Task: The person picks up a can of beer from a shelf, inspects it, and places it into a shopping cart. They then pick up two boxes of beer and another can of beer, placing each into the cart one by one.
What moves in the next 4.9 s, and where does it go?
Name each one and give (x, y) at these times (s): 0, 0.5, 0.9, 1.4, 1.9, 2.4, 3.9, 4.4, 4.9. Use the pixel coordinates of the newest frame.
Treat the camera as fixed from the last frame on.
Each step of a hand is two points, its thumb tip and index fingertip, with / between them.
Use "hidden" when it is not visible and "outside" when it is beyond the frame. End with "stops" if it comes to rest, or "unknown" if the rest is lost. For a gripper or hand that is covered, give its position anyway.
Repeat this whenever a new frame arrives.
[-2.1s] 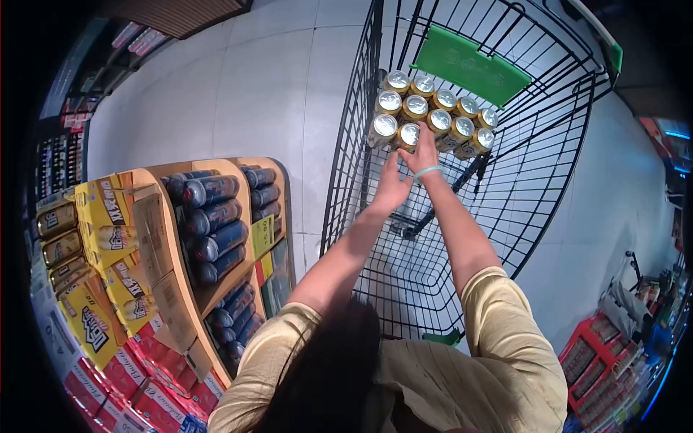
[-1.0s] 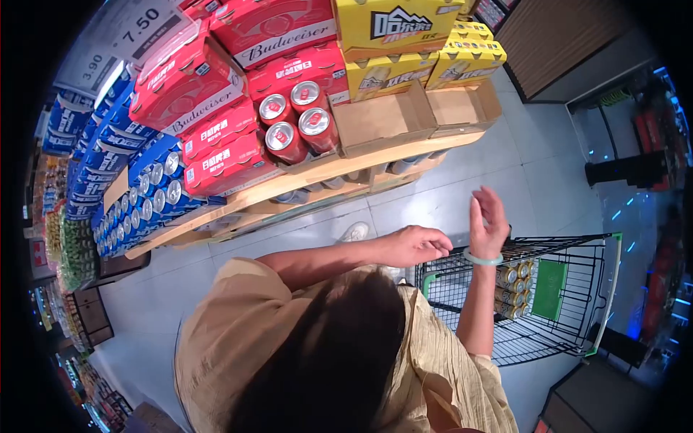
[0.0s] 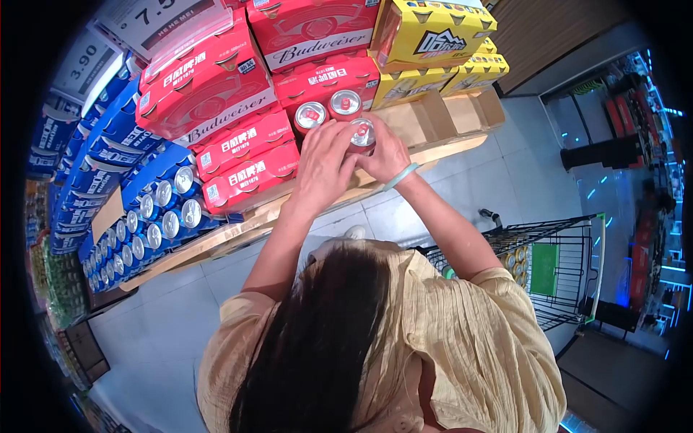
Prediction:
red Budweiser can: (362, 136) (374, 124) (434, 142) (491, 203) (525, 258) (534, 304) (506, 274) stops
left hand: (353, 158)/(355, 126) (360, 159)/(352, 104) (437, 178)/(426, 112) (492, 230)/(500, 178) (525, 279)/(537, 246) (525, 315)/(541, 294) (500, 285)/(501, 271) (509, 292)/(508, 286) (482, 256)/(485, 254)
right hand: (353, 156)/(365, 114) (365, 143)/(386, 98) (434, 156)/(453, 116) (540, 202)/(521, 186) (545, 271)/(549, 248) (539, 310)/(544, 300) (500, 273)/(516, 275) (504, 282)/(516, 281) (518, 224)/(525, 214)

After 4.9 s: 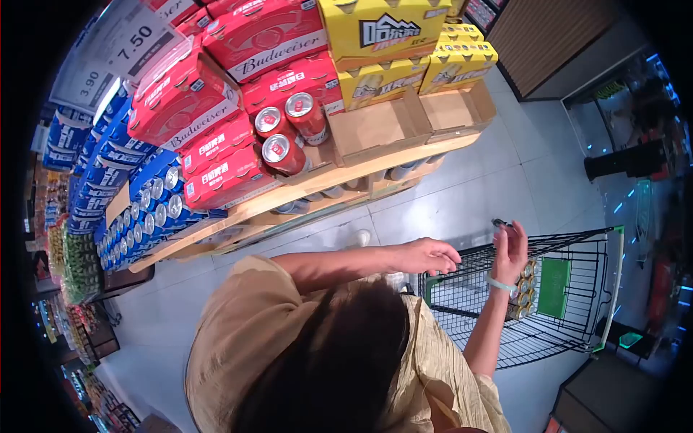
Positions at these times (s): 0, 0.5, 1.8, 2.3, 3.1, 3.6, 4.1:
red Budweiser can: (306, 117) (306, 117) (304, 83) (417, 157) (506, 329) (511, 312) (510, 306)
left hand: (448, 267)/(457, 266) (313, 169)/(323, 152) (305, 128)/(277, 77) (409, 203)/(422, 145) (492, 336)/(509, 314) (500, 318)/(507, 305) (503, 316)/(505, 303)
right hand: (503, 233)/(513, 222) (308, 126)/(301, 86) (287, 98)/(305, 47) (421, 136)/(457, 113) (502, 328)/(521, 333) (507, 310)/(520, 315) (505, 304)/(518, 308)

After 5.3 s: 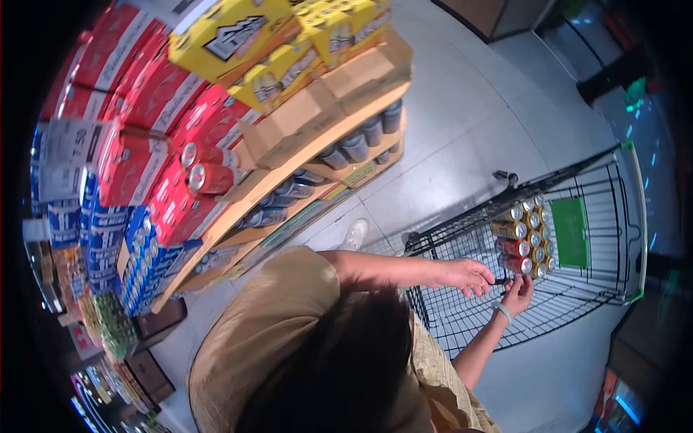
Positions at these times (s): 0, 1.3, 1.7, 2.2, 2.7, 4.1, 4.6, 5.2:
red Budweiser can: (211, 179) (209, 176) (196, 170) (254, 159) (423, 252) (525, 281) stops
left hand: (485, 283)/(491, 282) (224, 204)/(227, 195) (223, 201)/(233, 190) (216, 173)/(243, 168) (382, 208)/(396, 228) (504, 296)/(496, 287) (502, 294)/(497, 291) (425, 246)/(437, 250)
right hand: (519, 277)/(525, 274) (203, 194)/(198, 159) (189, 187)/(185, 153) (222, 161)/(256, 128) (414, 277)/(461, 258) (520, 277)/(533, 284) (516, 278)/(537, 286) (488, 221)/(494, 211)

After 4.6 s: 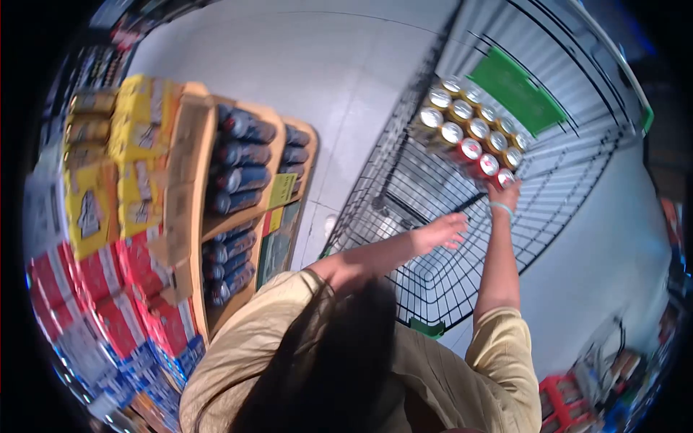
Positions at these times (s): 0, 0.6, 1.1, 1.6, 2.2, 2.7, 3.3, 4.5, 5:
red Budweiser can: (151, 281) (151, 281) (151, 281) (148, 281) (133, 288) (174, 277) (380, 278) (423, 162) (411, 142)
left hand: (466, 224)/(465, 219) (279, 263)/(302, 253) (179, 297)/(184, 291) (156, 304)/(156, 293) (149, 303)/(153, 286) (158, 283)/(168, 271) (325, 275)/(353, 262) (413, 183)/(417, 180) (408, 165)/(410, 162)
right hand: (488, 185)/(520, 179) (322, 187)/(325, 169) (144, 303)/(123, 291) (150, 298)/(130, 291) (132, 309)/(112, 291) (154, 325)/(133, 296) (361, 315)/(423, 290) (414, 171)/(432, 151) (402, 151)/(420, 131)

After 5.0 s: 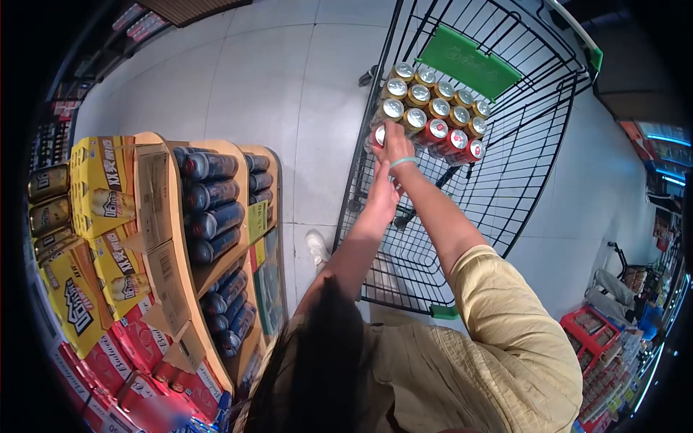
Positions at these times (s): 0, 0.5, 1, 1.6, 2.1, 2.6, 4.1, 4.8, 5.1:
black and green shopping cart: (455, 157) (455, 157) (455, 157) (455, 157) (455, 157) (471, 161) (460, 164) (457, 174) (446, 159)
left hand: (387, 161)/(385, 157) (391, 160)/(387, 151) (399, 205)/(393, 193) (371, 302)/(373, 283) (363, 317)/(376, 299) (373, 327)/(386, 312) (359, 347)/(378, 334) (342, 364)/(334, 351) (322, 375)/(308, 366)
right hand: (374, 148)/(387, 124) (376, 144)/(389, 120) (384, 152)/(402, 122) (409, 311)/(418, 289) (408, 310)/(423, 299) (418, 316)/(428, 303) (422, 327)/(422, 322) (415, 327)/(420, 320) (416, 328)/(421, 319)

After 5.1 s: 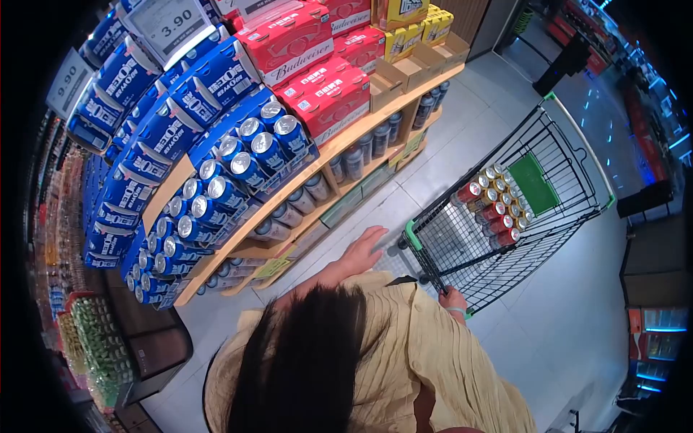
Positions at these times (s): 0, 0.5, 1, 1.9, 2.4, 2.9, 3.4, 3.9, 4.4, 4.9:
black and green shopping cart: (504, 211) (503, 190) stops
red Budweiser beer box: (336, 106) (336, 106) (336, 106) (336, 106) (342, 107) (343, 109) (348, 110) (346, 113) (349, 116) (357, 120)
left hand: (380, 254)/(387, 231) (357, 222)/(361, 200) (352, 196)/(357, 188) (349, 148)/(356, 146) (341, 134)/(346, 135) (337, 129)/(343, 127) (339, 129)/(346, 128) (338, 130)/(347, 132) stops
right hand: (441, 293)/(445, 292) (441, 247)/(448, 234) (340, 111)/(327, 82) (331, 104)/(315, 82) (337, 110)/(317, 87) (337, 112)/(315, 91) (340, 113)/(324, 94) (336, 116)/(325, 93) (339, 118)/(327, 97) (340, 120)/(329, 96)

